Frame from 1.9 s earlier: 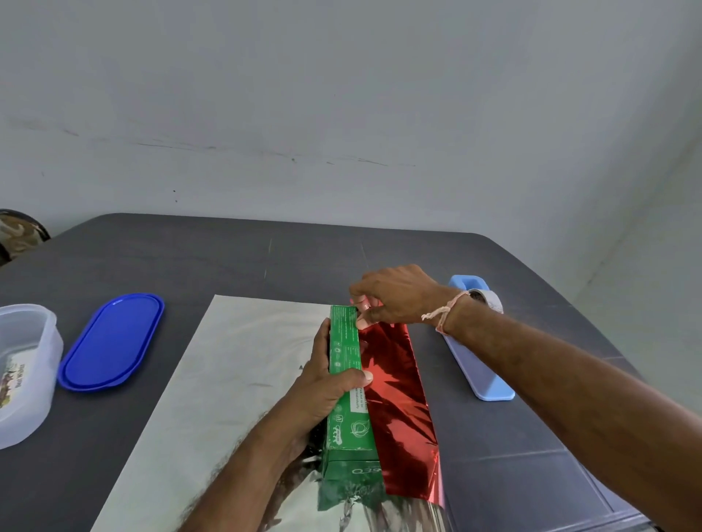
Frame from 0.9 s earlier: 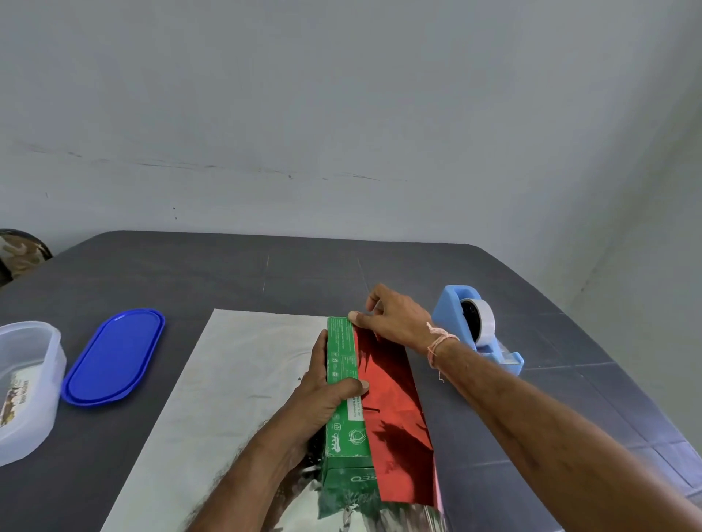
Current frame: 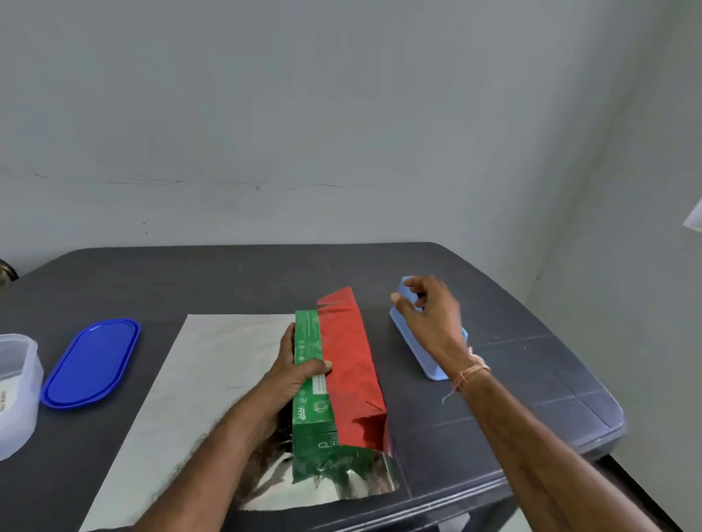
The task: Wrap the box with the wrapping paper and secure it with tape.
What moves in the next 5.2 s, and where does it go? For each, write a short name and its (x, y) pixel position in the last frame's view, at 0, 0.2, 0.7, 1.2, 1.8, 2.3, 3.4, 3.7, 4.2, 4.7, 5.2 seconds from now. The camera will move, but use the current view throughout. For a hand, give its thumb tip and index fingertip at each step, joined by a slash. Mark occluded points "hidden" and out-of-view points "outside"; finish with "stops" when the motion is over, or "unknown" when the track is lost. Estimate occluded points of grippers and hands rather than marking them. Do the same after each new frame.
red and silver wrapping paper: (349, 373) (350, 376) (350, 373) (350, 372) (351, 371) (350, 371) (346, 370) (348, 373) (347, 379) (343, 369) (341, 361)
left hand: (333, 367)/(310, 324) (332, 369)/(311, 326) (336, 371)/(307, 326) (334, 369)/(309, 326) (334, 370)/(309, 325) (333, 369)/(311, 326) (335, 370)/(319, 332) (333, 374)/(314, 330) (343, 427)/(319, 357) (338, 421)/(315, 356) (337, 420)/(315, 355)
right hand: (395, 296)/(406, 287) (452, 300)/(466, 324) (446, 325)/(451, 332) (453, 322)/(450, 326) (456, 338)/(455, 347) (458, 347)/(453, 358) (349, 399)/(361, 356) (350, 406)/(362, 360) (351, 403)/(361, 363) (346, 391)/(348, 390) (333, 403)/(340, 401)

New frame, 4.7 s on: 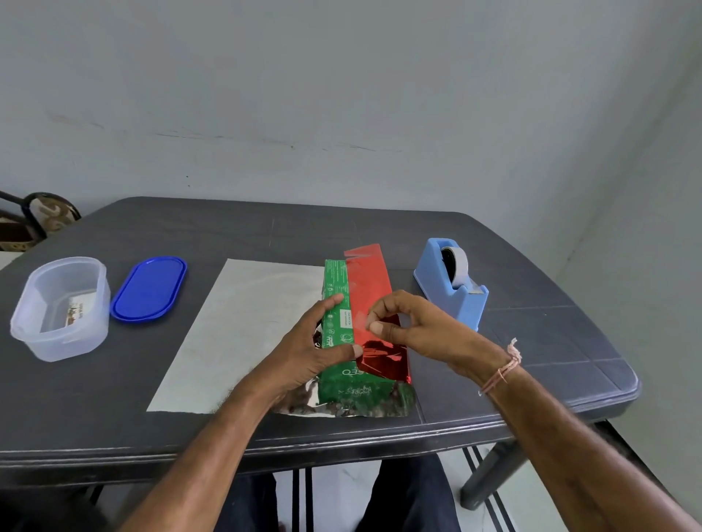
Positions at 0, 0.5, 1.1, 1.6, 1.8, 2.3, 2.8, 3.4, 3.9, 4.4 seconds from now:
red and silver wrapping paper: (369, 307) (366, 300) (367, 294) (366, 296) (367, 291) (364, 289) (367, 287) (367, 304) (290, 343) (289, 336)
left hand: (361, 350)/(343, 296) (360, 350)/(343, 295) (360, 348)/(342, 295) (360, 348)/(344, 295) (361, 348)/(344, 295) (364, 346)/(344, 294) (360, 349)/(343, 295) (354, 332)/(326, 282) (233, 316)/(205, 315) (232, 295)/(216, 312)
right hand: (370, 325)/(372, 326) (357, 334)/(364, 334) (355, 338)/(358, 331) (355, 335)/(359, 310) (354, 331)/(360, 312) (338, 327)/(363, 301) (331, 334)/(360, 300) (332, 303)/(375, 274) (327, 311)/(379, 272) (327, 310)/(383, 272)

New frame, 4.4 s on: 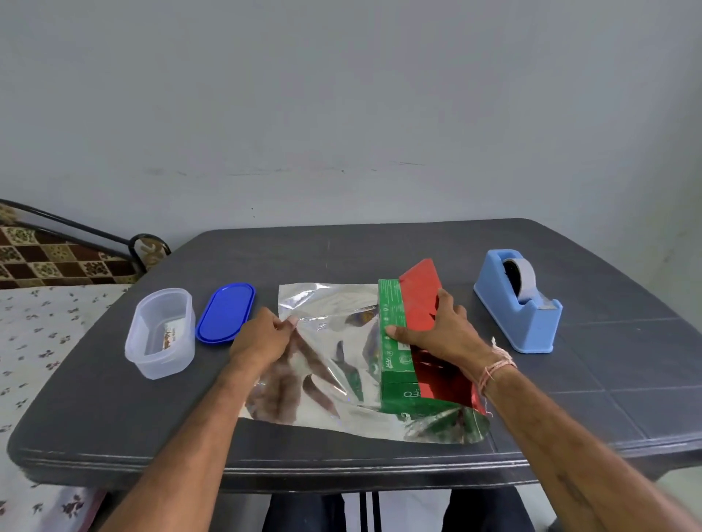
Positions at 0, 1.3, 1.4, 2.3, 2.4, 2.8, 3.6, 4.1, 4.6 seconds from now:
green cardboard box: (397, 346) (396, 393) (393, 387) (395, 389) (399, 388) (398, 388) (420, 414) (413, 410) (412, 413)
red and silver wrapping paper: (349, 356) (416, 344) (421, 346) (417, 332) (417, 333) (418, 333) (420, 346) stops
left hand: (295, 318)/(282, 333) (455, 321)/(435, 272) (466, 322)/(433, 263) (392, 397)/(368, 360) (389, 383)/(371, 362) (374, 372)/(369, 379) (393, 418)/(380, 401) (384, 423)/(370, 413) (407, 304)/(395, 281)
right hand: (385, 331)/(440, 289) (449, 279)/(439, 306) (443, 278)/(439, 309) (437, 303)/(449, 312) stops

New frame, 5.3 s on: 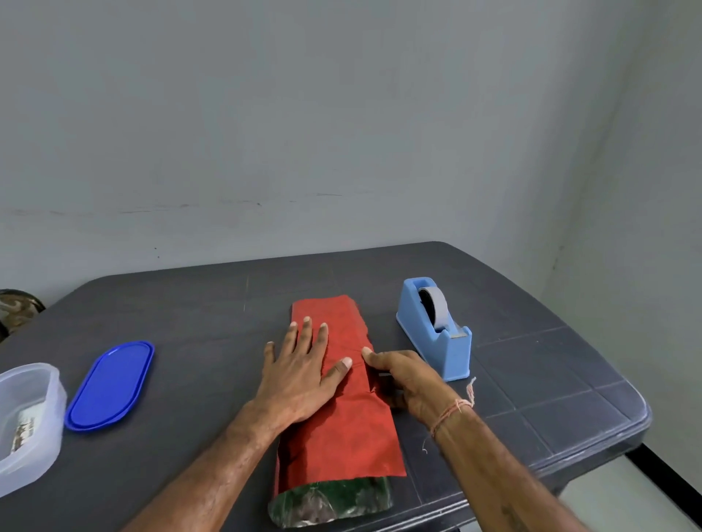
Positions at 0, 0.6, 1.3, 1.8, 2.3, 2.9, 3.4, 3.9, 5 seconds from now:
green cardboard box: hidden hidden hidden (344, 451) (325, 460) (321, 457) (309, 470) (320, 453) (317, 458)
red and silver wrapping paper: (342, 400) (336, 402) (338, 398) (319, 381) (307, 384) (306, 381) (298, 385) (303, 376) (306, 379)
left hand: (346, 358)/(324, 321) (350, 359)/(332, 322) (342, 354)/(321, 318) (272, 371)/(256, 344) (287, 356)/(262, 308) (293, 363)/(272, 309) (294, 363)/(275, 313) (293, 363)/(273, 310) (297, 364)/(282, 310)
right hand: (358, 351)/(361, 365) (359, 348)/(359, 363) (350, 345)/(358, 361) (271, 327)/(300, 343) (265, 340)/(290, 347) (317, 335)/(304, 319) (264, 440)/(309, 451) (311, 400)/(325, 409) (426, 340)/(458, 327)

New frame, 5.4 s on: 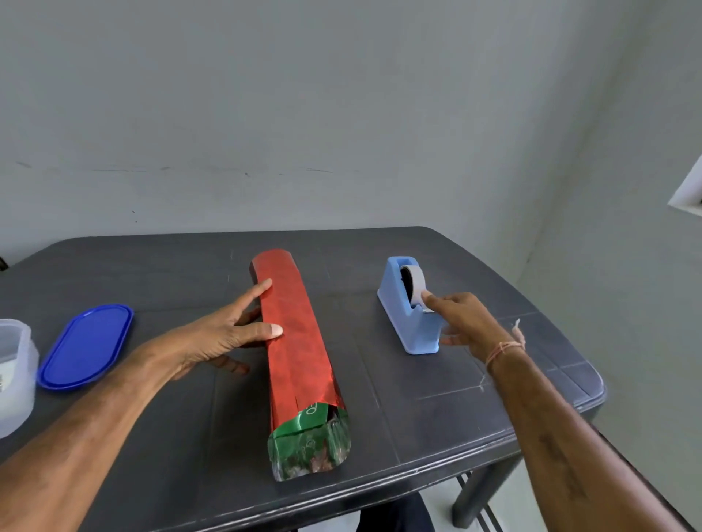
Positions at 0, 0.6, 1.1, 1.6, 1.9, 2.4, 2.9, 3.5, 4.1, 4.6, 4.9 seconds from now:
right hand: (420, 296)/(429, 315) (423, 298)/(424, 306) (426, 306)/(425, 312) (426, 317)/(428, 327) (432, 321)/(430, 330) (431, 323)/(426, 334) (428, 340)/(425, 353) (270, 284)/(292, 297) (260, 304)/(284, 309) (263, 310)/(294, 301) (290, 295)/(310, 294)

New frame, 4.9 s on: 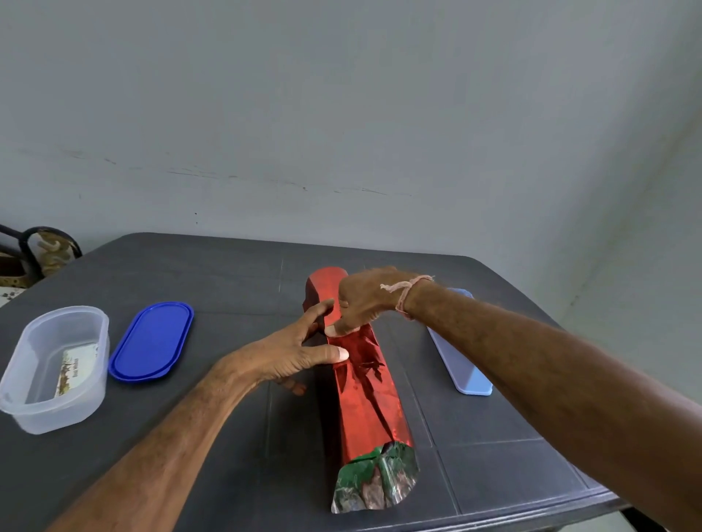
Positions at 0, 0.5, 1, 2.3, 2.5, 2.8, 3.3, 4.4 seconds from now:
left hand: (351, 353)/(333, 297) (353, 354)/(333, 296) (349, 353)/(330, 296) (354, 354)/(337, 296) (355, 353)/(336, 297) (353, 356)/(338, 297) (357, 349)/(337, 297) (350, 352)/(337, 327)
right hand: (355, 317)/(375, 319) (341, 326)/(371, 321) (321, 321)/(367, 319) (481, 340)/(491, 344) (487, 341)/(488, 343) (489, 342)/(488, 349) (487, 357)/(491, 366) (452, 357)/(446, 362)

